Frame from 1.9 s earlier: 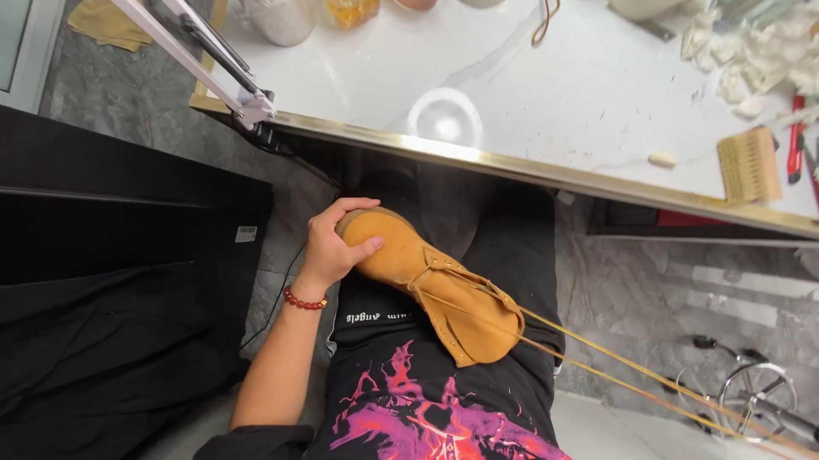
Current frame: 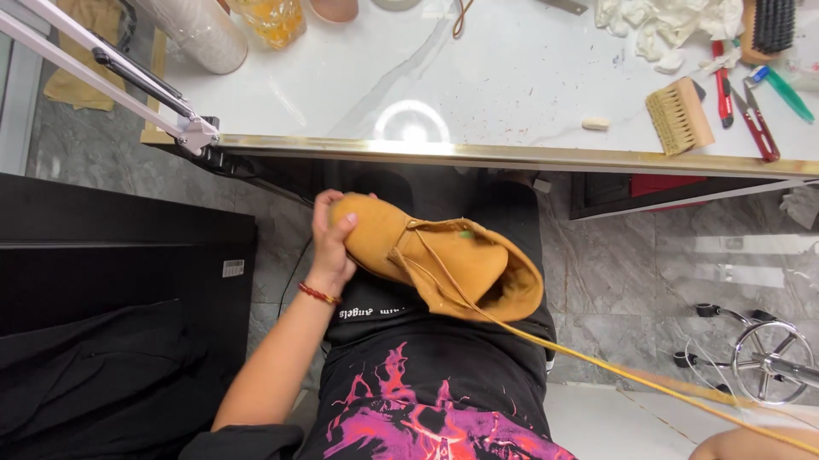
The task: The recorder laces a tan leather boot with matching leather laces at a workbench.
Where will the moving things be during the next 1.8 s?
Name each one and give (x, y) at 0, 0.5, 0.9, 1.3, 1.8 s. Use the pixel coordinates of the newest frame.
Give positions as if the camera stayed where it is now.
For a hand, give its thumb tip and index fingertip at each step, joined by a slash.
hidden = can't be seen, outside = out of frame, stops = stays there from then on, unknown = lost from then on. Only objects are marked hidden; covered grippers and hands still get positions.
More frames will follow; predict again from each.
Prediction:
tan leather boot: (435, 259) (474, 255) (510, 343) stops
tan boot lace: hidden hidden (791, 269) (706, 242) (626, 225)
left hand: (360, 220)/(347, 197) (414, 223)/(408, 206) (728, 324)/(770, 257) (656, 247)/(671, 225) (603, 245)/(618, 220)

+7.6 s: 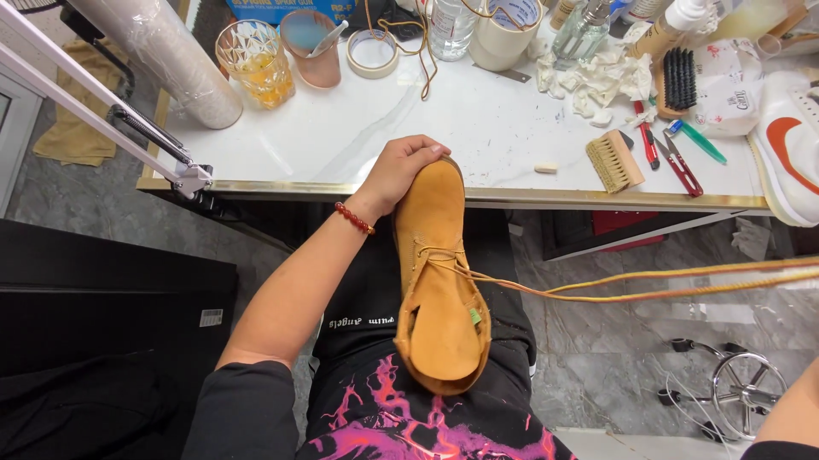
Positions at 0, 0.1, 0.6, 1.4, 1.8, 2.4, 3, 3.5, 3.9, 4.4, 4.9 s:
tan leather boot: (438, 275) (430, 285) (423, 290) stops
tan boot lace: (550, 294) (542, 296) (536, 308) (416, 196) (407, 208) (396, 193) (489, 306) (436, 299) (420, 301) (426, 283) (446, 267)
left hand: (439, 149)/(449, 158) (438, 156)/(449, 165) (446, 159)/(474, 138) (433, 158)/(447, 152) (421, 178)/(433, 172) (384, 154)/(398, 149) (88, 171)/(116, 170) outside/(18, 330) (104, 303)/(111, 296) (360, 302)/(366, 275) (416, 266)/(420, 263)
right hand: (799, 242)/(779, 240) (773, 242)/(755, 240) outside (466, 123)/(472, 110) (463, 157)/(467, 149) (467, 130)/(470, 126) unknown

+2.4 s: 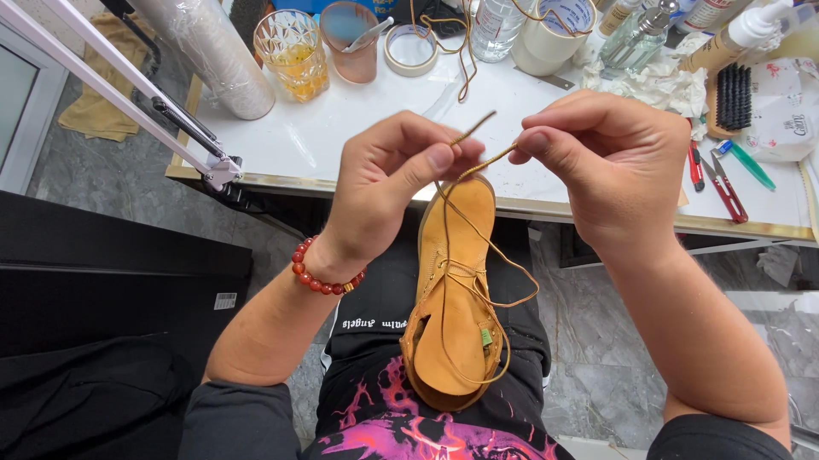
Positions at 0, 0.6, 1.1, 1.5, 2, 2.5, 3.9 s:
tan leather boot: (454, 294) (454, 294) (454, 294) (454, 294) (454, 294) (454, 294) (456, 270)
tan boot lace: (450, 194) (524, 316) (453, 303) (438, 303) (453, 287) (477, 272) (482, 298)
left hand: (444, 153)/(458, 149) (144, 148)/(168, 148) (24, 292)/(49, 298) (131, 279)/(138, 273) (387, 300)/(396, 274) (450, 269)/(454, 267) (473, 308)/(472, 297)

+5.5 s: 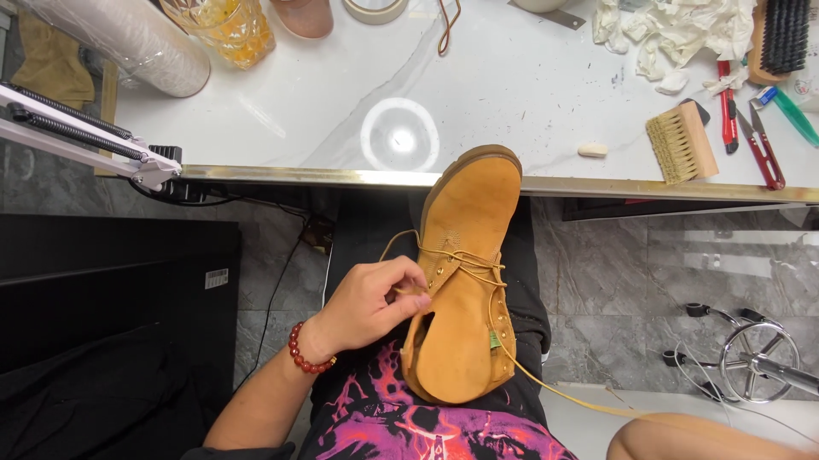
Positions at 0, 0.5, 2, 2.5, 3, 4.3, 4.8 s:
tan boot lace: (480, 268) (454, 262) (474, 280) (480, 276) (477, 263) (447, 369) (580, 357)
left hand: (425, 299)/(414, 286) (417, 271)/(414, 265) (442, 303)/(456, 276) (450, 307)/(475, 294) (432, 349)/(436, 343) (408, 363)/(418, 365) outside

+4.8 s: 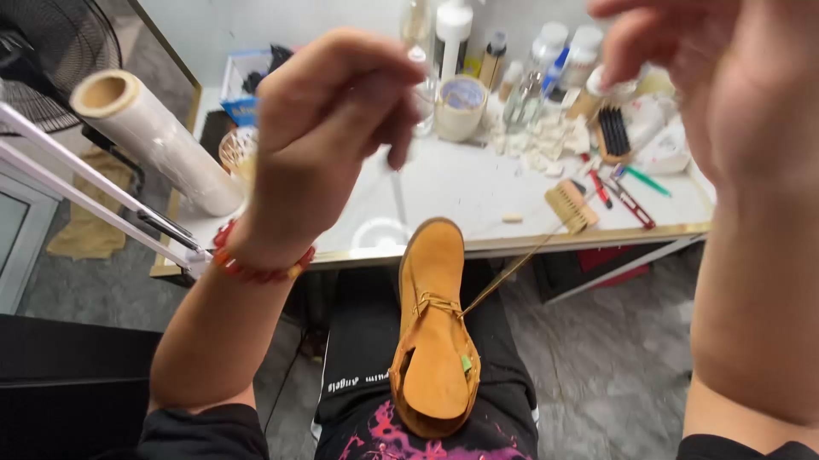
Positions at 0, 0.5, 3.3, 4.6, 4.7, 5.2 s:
tan boot lace: (480, 296) (476, 168) (477, 246) (442, 274) (444, 273) (474, 261)
left hand: (384, 86)/(408, 86) outside (449, 281)/(460, 300) (244, 257)/(266, 275) (207, 263)/(235, 283) (452, 276)/(466, 279)
right hand: outside/(633, 50) outside unknown

